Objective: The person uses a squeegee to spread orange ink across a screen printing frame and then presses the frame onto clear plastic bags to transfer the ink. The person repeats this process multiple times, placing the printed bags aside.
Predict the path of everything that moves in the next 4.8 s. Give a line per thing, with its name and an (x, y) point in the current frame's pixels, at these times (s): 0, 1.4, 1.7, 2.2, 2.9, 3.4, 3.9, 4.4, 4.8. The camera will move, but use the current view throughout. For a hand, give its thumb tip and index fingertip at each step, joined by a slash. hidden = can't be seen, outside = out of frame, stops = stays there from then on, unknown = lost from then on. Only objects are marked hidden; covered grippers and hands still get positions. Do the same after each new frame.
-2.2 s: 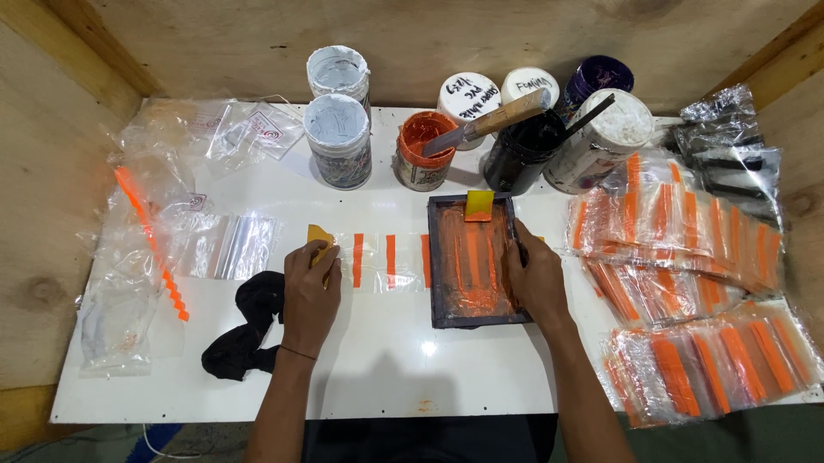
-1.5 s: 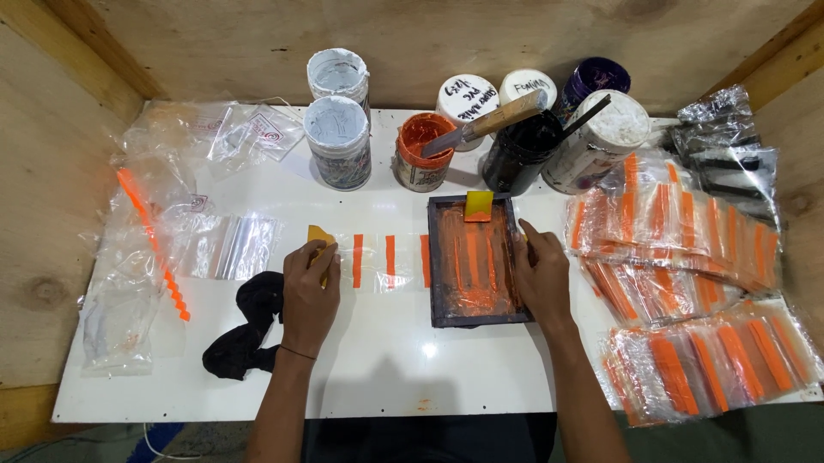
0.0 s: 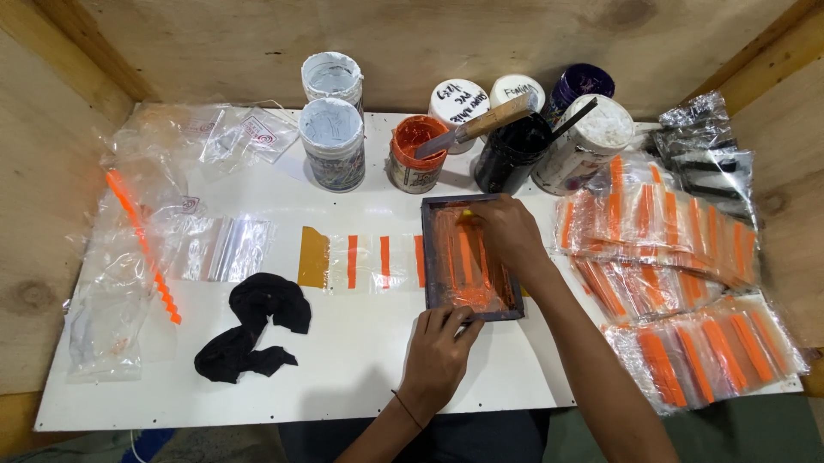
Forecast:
small yellow squeegee: (469, 217) (471, 227) (458, 221) (469, 229) (460, 234) (459, 214) (458, 227) (461, 255) (465, 273)
right hand: (481, 217)/(480, 226) (473, 231)/(471, 231) (465, 226)/(459, 215) (472, 231)/(482, 247) (479, 236)/(464, 231) (460, 221)/(460, 207) (480, 239)/(460, 224) (482, 271)/(463, 251) (475, 301)/(464, 269)

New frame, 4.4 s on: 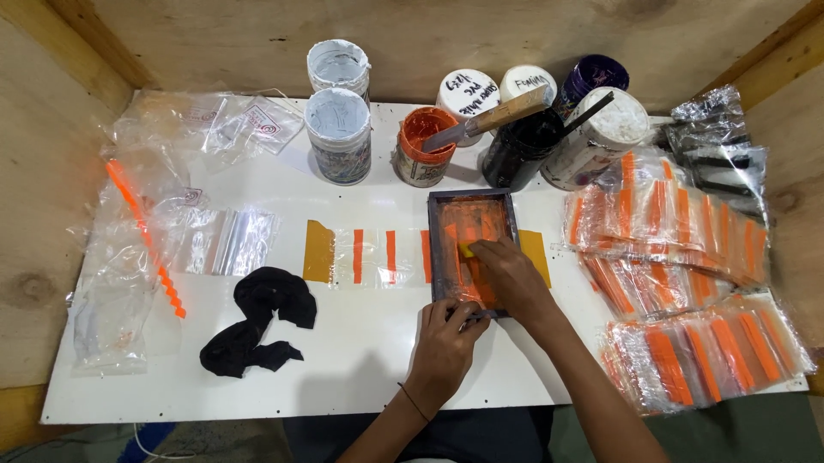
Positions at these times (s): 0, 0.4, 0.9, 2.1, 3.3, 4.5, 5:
small yellow squeegee: (469, 250) (472, 268) (475, 287) (471, 199) (481, 195) stops
left hand: (474, 322)/(487, 316) (475, 323)/(487, 316) (476, 326)/(483, 313) (468, 324)/(482, 317) (341, 249)/(348, 233) stops
right hand: (489, 266)/(471, 246) (481, 297)/(471, 265) (486, 306)/(475, 282) (483, 197)/(479, 175) (511, 229)/(514, 209) stops

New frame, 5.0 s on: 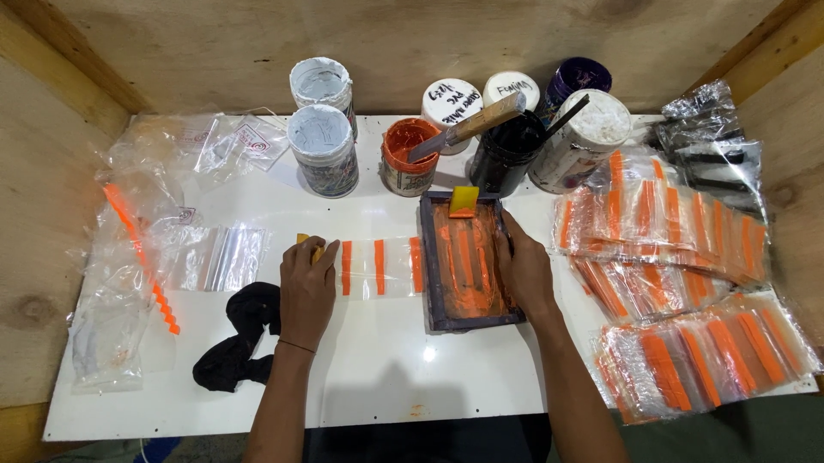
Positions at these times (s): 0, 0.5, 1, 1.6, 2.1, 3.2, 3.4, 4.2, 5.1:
dark wooden screen printing frame: (470, 260) (469, 259) (449, 296) (424, 363) (427, 355) stops
small yellow squeegee: (463, 201) (463, 201) (419, 236) (359, 360) stops
orange-striped clear plastic bag strip: (412, 265) (412, 265) (365, 267) (411, 263) (409, 264) (413, 260) (417, 258) (716, 363) (733, 354)
left hand: (329, 263)/(335, 244) (330, 262)/(335, 244) (328, 261)/(335, 243) (328, 261)/(334, 243) (327, 260)/(334, 244) (320, 250)/(321, 242) (324, 247)/(325, 244) (590, 362)/(602, 339) (679, 388)/(661, 343)
right hand: (500, 234)/(501, 213) (499, 232)/(501, 211) (462, 249)/(467, 227) (395, 320)/(392, 306) (420, 287)/(424, 273) (495, 243)/(501, 216) (498, 242)/(498, 229) outside outside

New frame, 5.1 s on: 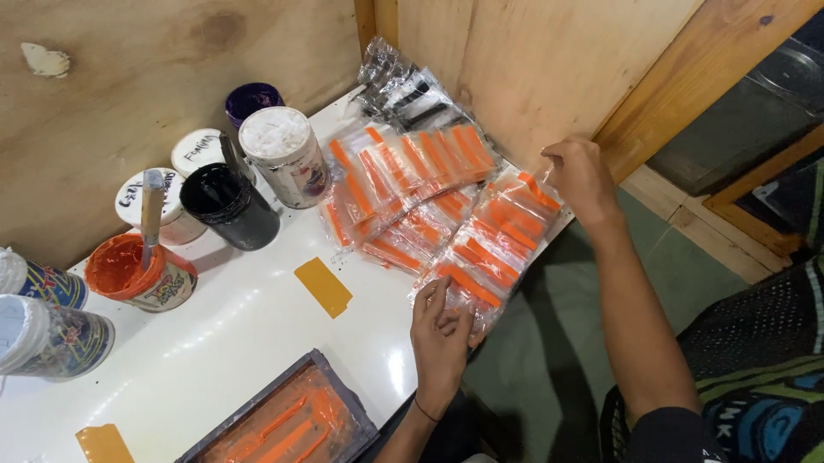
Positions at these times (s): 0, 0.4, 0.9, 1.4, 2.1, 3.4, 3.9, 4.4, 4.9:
orange-striped clear plastic bag strip: (500, 244) (500, 239) (495, 237) (485, 246) (247, 378) stops
blank clear plastic bag strip: hidden hidden hidden hidden hidden (38, 432) (21, 455) outside outside
left hand: (470, 305)/(447, 275) (474, 305)/(452, 269) (473, 306)/(456, 271) (457, 304)/(450, 274) (341, 343)/(343, 321) (48, 430)/(46, 423) (30, 457)/(16, 440) outside outside
right hand: (559, 158)/(543, 152) (553, 179)/(538, 160) (549, 170)/(538, 165) (546, 168)/(540, 173) (417, 224)/(422, 224) (47, 409)/(51, 388) (29, 433)/(29, 427) (48, 443)/(40, 439) (39, 441)/(28, 447)

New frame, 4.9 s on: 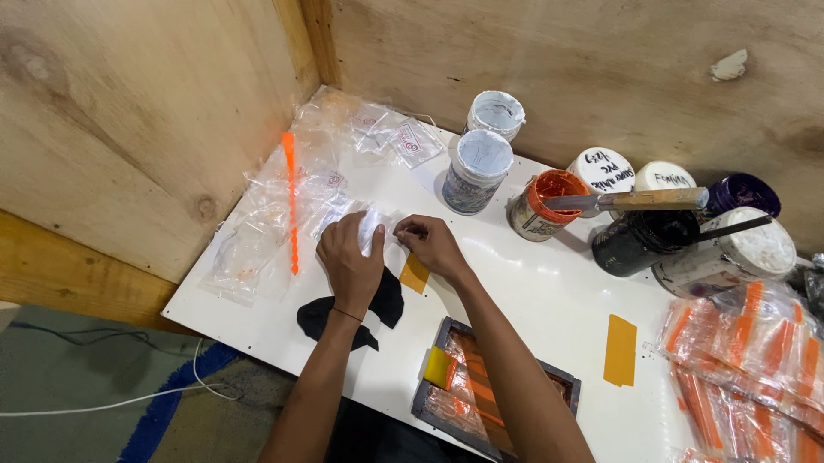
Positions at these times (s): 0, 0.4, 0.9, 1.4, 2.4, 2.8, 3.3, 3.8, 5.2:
blank clear plastic bag strip: (380, 234) (381, 234) (384, 232) (388, 237) (399, 247) (423, 251) (476, 280) (520, 304) (523, 307)
left hand: (379, 227)/(366, 216) (384, 235)/(384, 235) (386, 237)/(379, 249) (391, 237)/(379, 214) (410, 246)/(406, 219) (426, 259)/(423, 253) (422, 256)/(421, 253) (426, 259)/(426, 253) (436, 291)/(443, 274)
right hand: (399, 233)/(392, 229) (408, 230)/(396, 225) (398, 222)/(400, 246) (409, 225)/(403, 224) (406, 227)/(408, 244) (446, 251)/(443, 253) (534, 302)/(531, 308) (608, 334)/(607, 324) (604, 341)/(604, 318)

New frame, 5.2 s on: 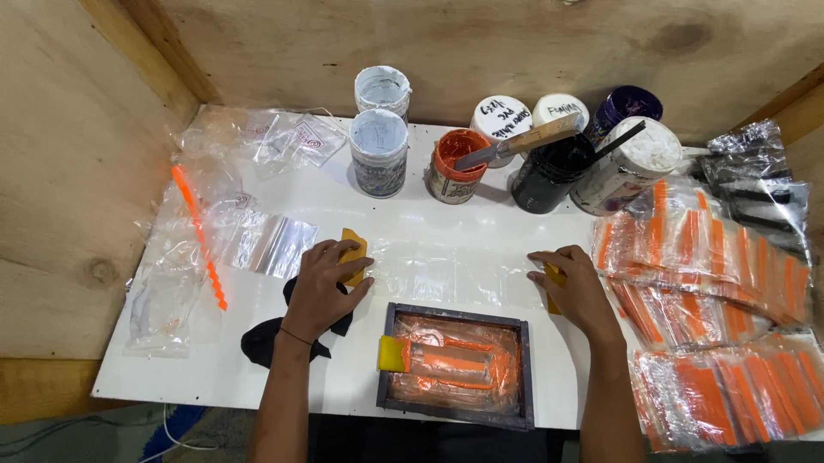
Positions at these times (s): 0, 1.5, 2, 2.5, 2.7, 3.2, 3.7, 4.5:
dark wooden screen printing frame: (456, 365) (444, 354) (397, 263) stops
small yellow squeegee: (394, 354) (389, 315) (395, 209) stops
left hand: (369, 281)/(372, 263) (322, 242)/(317, 244) (352, 252)/(352, 238) (351, 250)/(352, 239) (353, 251)/(355, 241) (357, 255)/(357, 245) (355, 254)/(354, 244) (362, 260)/(356, 238)
right hand: (537, 278)/(533, 256) (453, 304)/(445, 294) (431, 256)/(440, 256) (425, 260)/(437, 260) (427, 258)/(438, 258) (430, 262)/(440, 260) (438, 254)/(449, 252) (405, 210)/(398, 194)

